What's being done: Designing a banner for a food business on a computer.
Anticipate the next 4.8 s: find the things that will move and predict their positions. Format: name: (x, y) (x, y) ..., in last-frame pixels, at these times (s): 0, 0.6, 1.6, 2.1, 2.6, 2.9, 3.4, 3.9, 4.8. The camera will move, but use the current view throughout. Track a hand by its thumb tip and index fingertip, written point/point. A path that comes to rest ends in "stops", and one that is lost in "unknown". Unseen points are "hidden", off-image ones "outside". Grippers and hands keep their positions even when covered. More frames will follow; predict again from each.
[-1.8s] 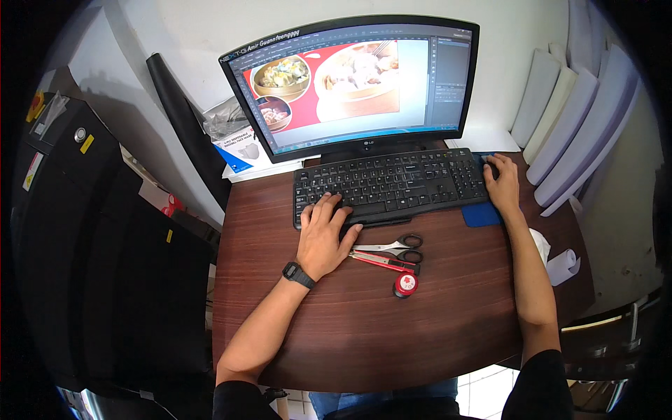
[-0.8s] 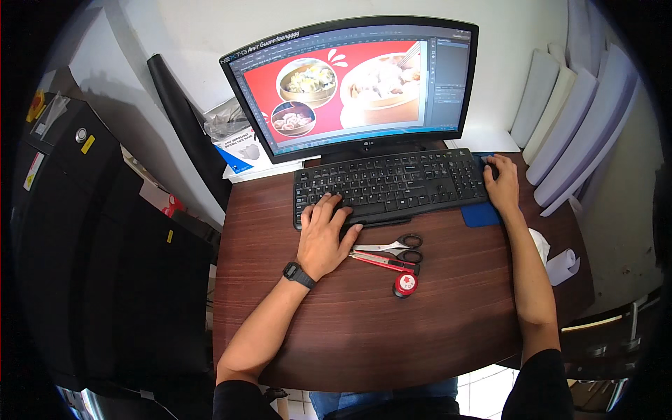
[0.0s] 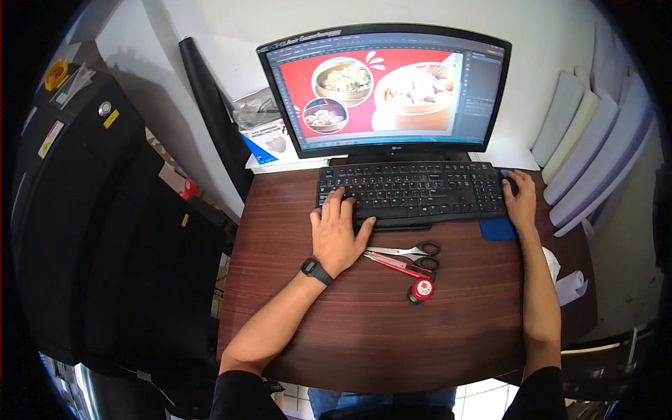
left hand: (370, 220)/(351, 198) (375, 224)/(362, 204) (379, 228)/(371, 212) (374, 221)/(358, 208) (379, 229)/(366, 206) (370, 220)/(355, 201) (371, 222)/(357, 204) (378, 230)/(370, 209) unknown

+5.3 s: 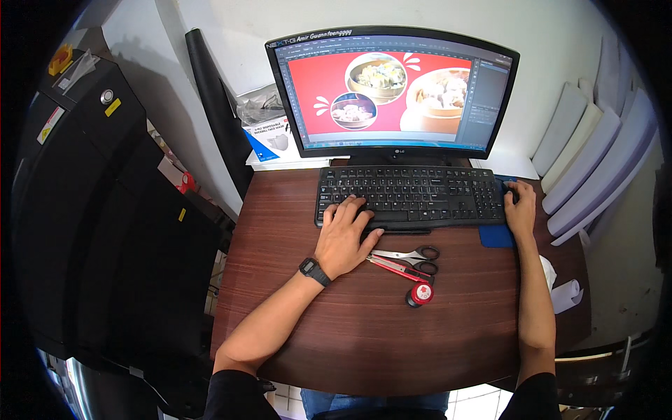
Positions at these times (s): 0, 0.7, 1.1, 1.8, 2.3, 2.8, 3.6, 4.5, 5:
left hand: (378, 233)/(370, 213) (376, 231)/(363, 220) (376, 232)/(369, 215) (377, 233)/(370, 215) (369, 224)/(355, 201) stops

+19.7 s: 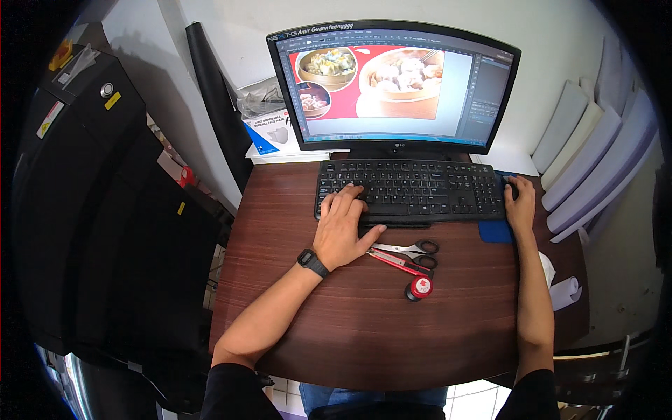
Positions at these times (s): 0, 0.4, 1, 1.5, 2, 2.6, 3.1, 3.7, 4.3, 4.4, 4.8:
left hand: (380, 228)/(364, 205) (379, 228)/(365, 204) (379, 228)/(365, 204) (379, 229)/(365, 203) (379, 228)/(364, 203) (379, 227)/(364, 203) (379, 228)/(364, 203) (379, 228)/(364, 202) (371, 216)/(354, 198) (369, 214)/(351, 198) (363, 207)/(343, 196)

